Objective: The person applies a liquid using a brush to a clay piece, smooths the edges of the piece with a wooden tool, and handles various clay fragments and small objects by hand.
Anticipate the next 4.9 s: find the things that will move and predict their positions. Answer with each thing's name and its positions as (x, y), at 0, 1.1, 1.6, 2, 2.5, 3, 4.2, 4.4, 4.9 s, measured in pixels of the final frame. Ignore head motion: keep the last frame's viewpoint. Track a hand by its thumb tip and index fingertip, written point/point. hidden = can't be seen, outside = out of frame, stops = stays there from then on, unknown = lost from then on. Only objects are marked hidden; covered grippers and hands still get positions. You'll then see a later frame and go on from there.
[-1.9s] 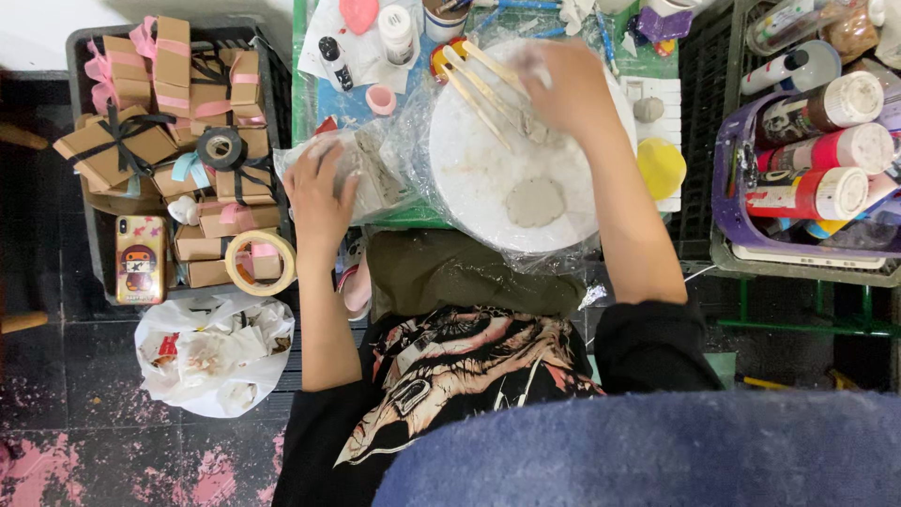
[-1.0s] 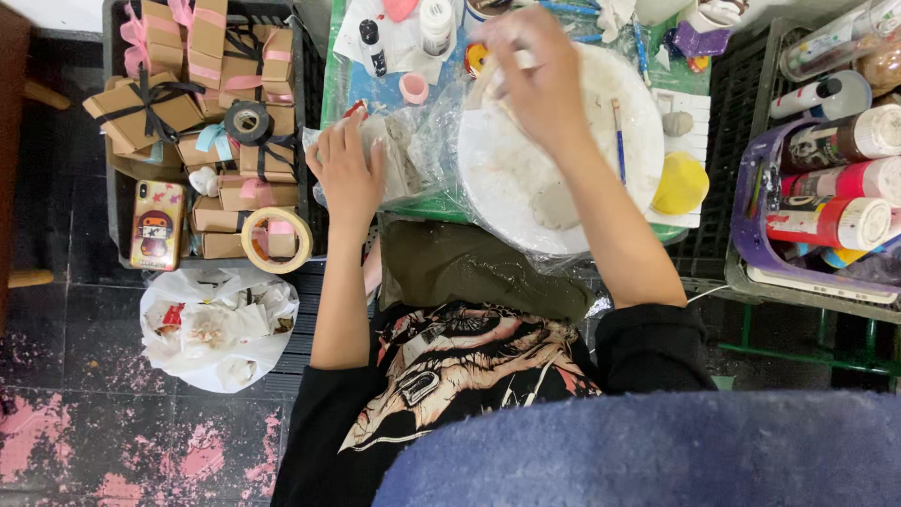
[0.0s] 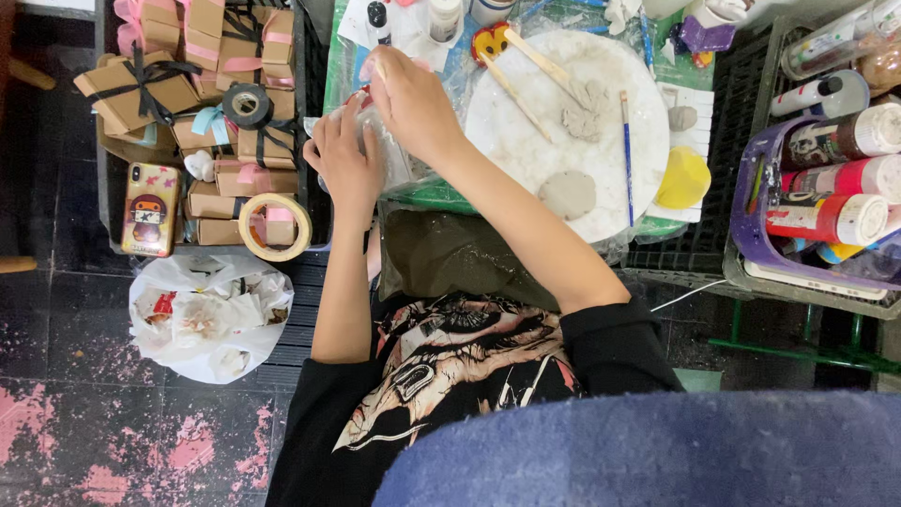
wooden sculpting tool: hidden (390, 104) (405, 91) (415, 82) (398, 86) (398, 112) (414, 124) (407, 107) (400, 106)
left hand: (370, 128)/(356, 95) (371, 132)/(351, 99) (366, 127)/(352, 94) (367, 129)/(352, 98) (369, 127)/(355, 97) (371, 126)/(353, 97) (368, 123)/(341, 92) stops
right hand: (372, 73)/(374, 65) (377, 81)/(382, 78) (389, 100)/(392, 92) (412, 44)/(410, 65) (381, 36)/(390, 44) (377, 44)/(378, 28) (408, 96)/(400, 100) (401, 71)/(392, 81) (388, 73)/(385, 88)

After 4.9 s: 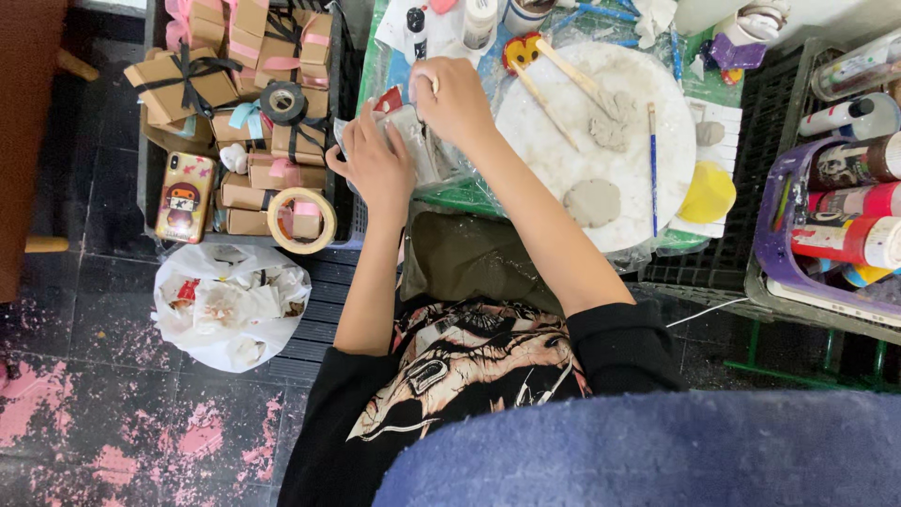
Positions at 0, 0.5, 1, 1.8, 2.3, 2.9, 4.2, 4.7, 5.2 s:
wooden sculpting tool: (429, 110) (443, 126) (459, 100) (483, 105) (462, 105) (423, 100) (592, 141) (567, 139) (542, 138)
small red figure: (389, 100) (389, 100) (392, 94) (396, 69) stops
left hand: (391, 126)/(369, 99) (391, 124)/(370, 98) (384, 99)/(367, 67) (384, 62)/(373, 40) (436, 156)/(400, 102) (447, 193)/(396, 107) stops
right hand: (421, 78)/(416, 92) (436, 100)/(430, 110) (460, 76)/(443, 86) (487, 83)/(467, 87) (461, 81)/(446, 84) (412, 54)/(416, 63) (567, 134)/(575, 117) (494, 150)/(500, 129) (434, 118)/(423, 110)

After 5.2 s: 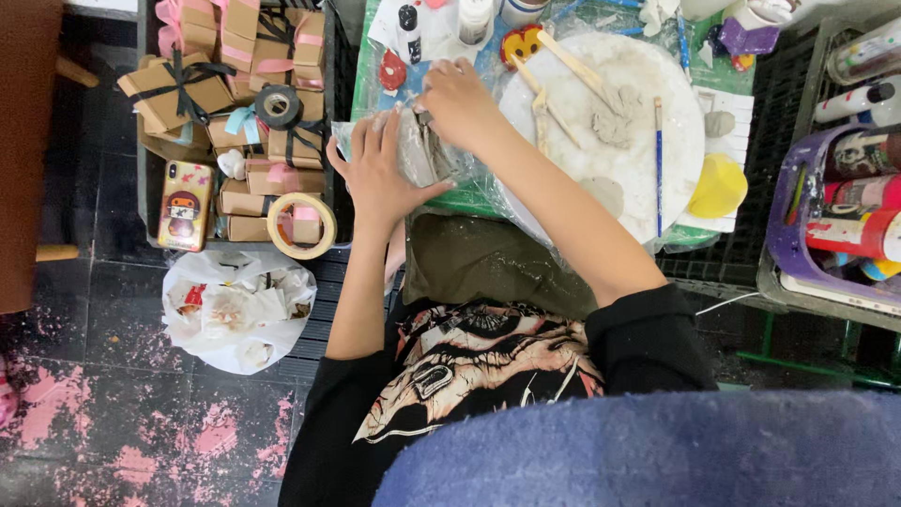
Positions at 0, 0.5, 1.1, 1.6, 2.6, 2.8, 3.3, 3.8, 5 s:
grey clay block in clear plastic bag: (411, 149) (411, 149) (411, 149) (411, 149) (411, 149) (411, 149) (411, 149) (410, 148) (384, 143)
small grey clay fragment: hidden hidden hidden hidden (634, 131) (630, 122) (620, 114) hidden hidden
left hand: (452, 188)/(393, 110) (452, 185)/(390, 104) (452, 189)/(390, 109) (451, 186)/(386, 107) (445, 188)/(386, 113) (444, 189)/(385, 114) (443, 188)/(385, 115) (431, 199)/(384, 105) (435, 171)/(347, 123)
right hand: (436, 117)/(425, 109) (436, 114)/(421, 103) (443, 121)/(427, 97) (431, 110)/(430, 107) (642, 136)/(637, 118) (640, 126)/(634, 111) (618, 131)/(624, 113) (577, 123)/(575, 103) (391, 158)/(390, 110)

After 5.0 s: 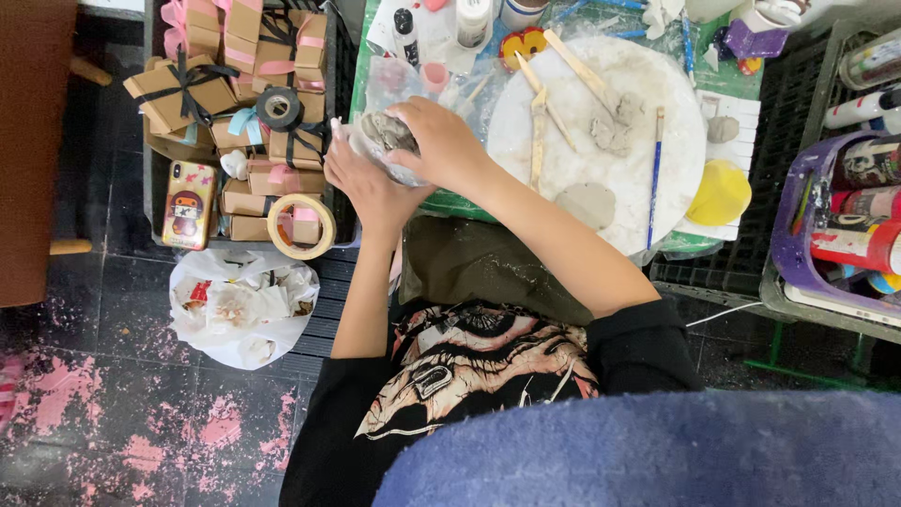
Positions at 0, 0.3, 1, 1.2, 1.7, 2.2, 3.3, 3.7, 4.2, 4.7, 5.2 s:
grey clay block in clear plastic bag: (386, 142) (384, 143) (394, 147) (392, 138) (432, 76) (583, 90) (602, 91) (588, 84) (468, 102) (460, 118) (501, 119)
wooden sculpting tool: (538, 141) (538, 141) (538, 141) (538, 141) (538, 141) (538, 141) (538, 141) (538, 141) (538, 141) (564, 139) (550, 148)
left hand: (437, 171)/(348, 123) (380, 160)/(354, 114) (351, 130)/(359, 140) (336, 119)/(349, 127) (371, 41)/(373, 20) (610, 108)/(632, 39) (583, 103)/(622, 51) (564, 45)/outside (400, 59)/(396, 45) (396, 73)/(394, 74) (462, 74)/(445, 59)
right hand: (393, 158)/(392, 110) (391, 166)/(390, 113) (403, 124)/(397, 113) (437, 116)/(435, 100) (630, 150)/(636, 138) (618, 151)/(621, 141) (630, 150)/(621, 133) (635, 150)/(626, 139) (568, 155)/(569, 145) (557, 153)/(565, 131) (555, 172)/(563, 160)

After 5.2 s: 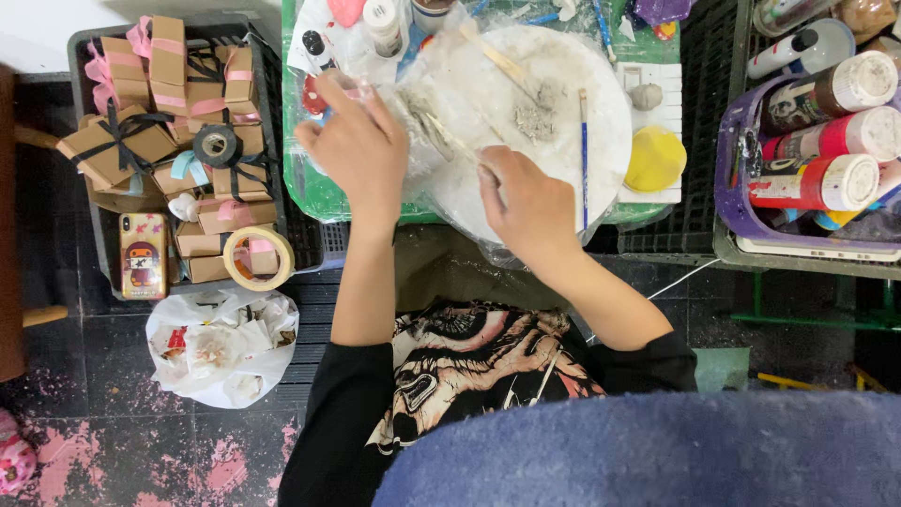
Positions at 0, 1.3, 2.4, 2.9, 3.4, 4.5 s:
grey clay block in clear plastic bag: (420, 124) (464, 115) (464, 125) (477, 128) (462, 120) (447, 120)
wooden sculpting tool: (462, 149) (476, 136) (487, 156) (485, 135) (476, 141) (538, 109)
left hand: (367, 86)/(346, 75) (433, 90)/(413, 70) (421, 93)/(410, 87) (420, 92)/(425, 127) (408, 86)/(414, 116) (389, 68)/(394, 103)
right hand: (484, 168)/(488, 154) (482, 179)/(484, 166) (490, 201)/(491, 189) (489, 180)/(490, 180) (479, 186)/(477, 181) (551, 140)/(551, 110)

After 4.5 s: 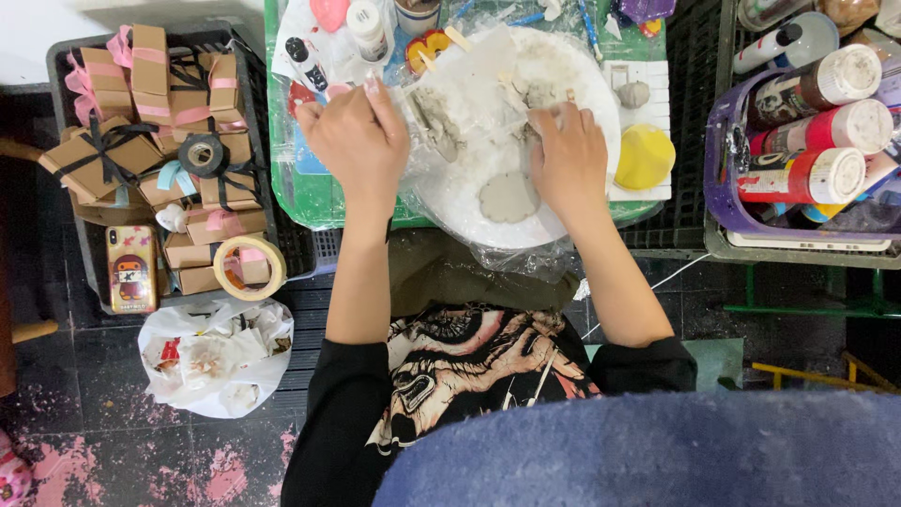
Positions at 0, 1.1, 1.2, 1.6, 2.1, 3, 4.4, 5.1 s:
grey clay block in clear plastic bag: (434, 127) (454, 123) (455, 124) (458, 124) (453, 126) (458, 123) (435, 122) (329, 166)
wooden sculpting tool: (524, 113) (549, 137) stops
small grey clay fragment: hidden hidden hidden hidden hidden hidden (463, 115) (545, 133)
left hand: (373, 77)/(379, 112) (416, 82)/(416, 117) (412, 82)/(418, 116) (419, 83)/(418, 120) (411, 76)/(416, 109) (428, 77)/(422, 110) (372, 65)/(396, 80) (256, 156)/(279, 167)
right hand: (539, 141)/(537, 112) (458, 148)/(472, 97) (452, 149)/(466, 99) (451, 149)/(474, 108) (445, 144)/(468, 108) (465, 141)/(469, 102) (441, 132)/(451, 101) (536, 140)/(545, 125)

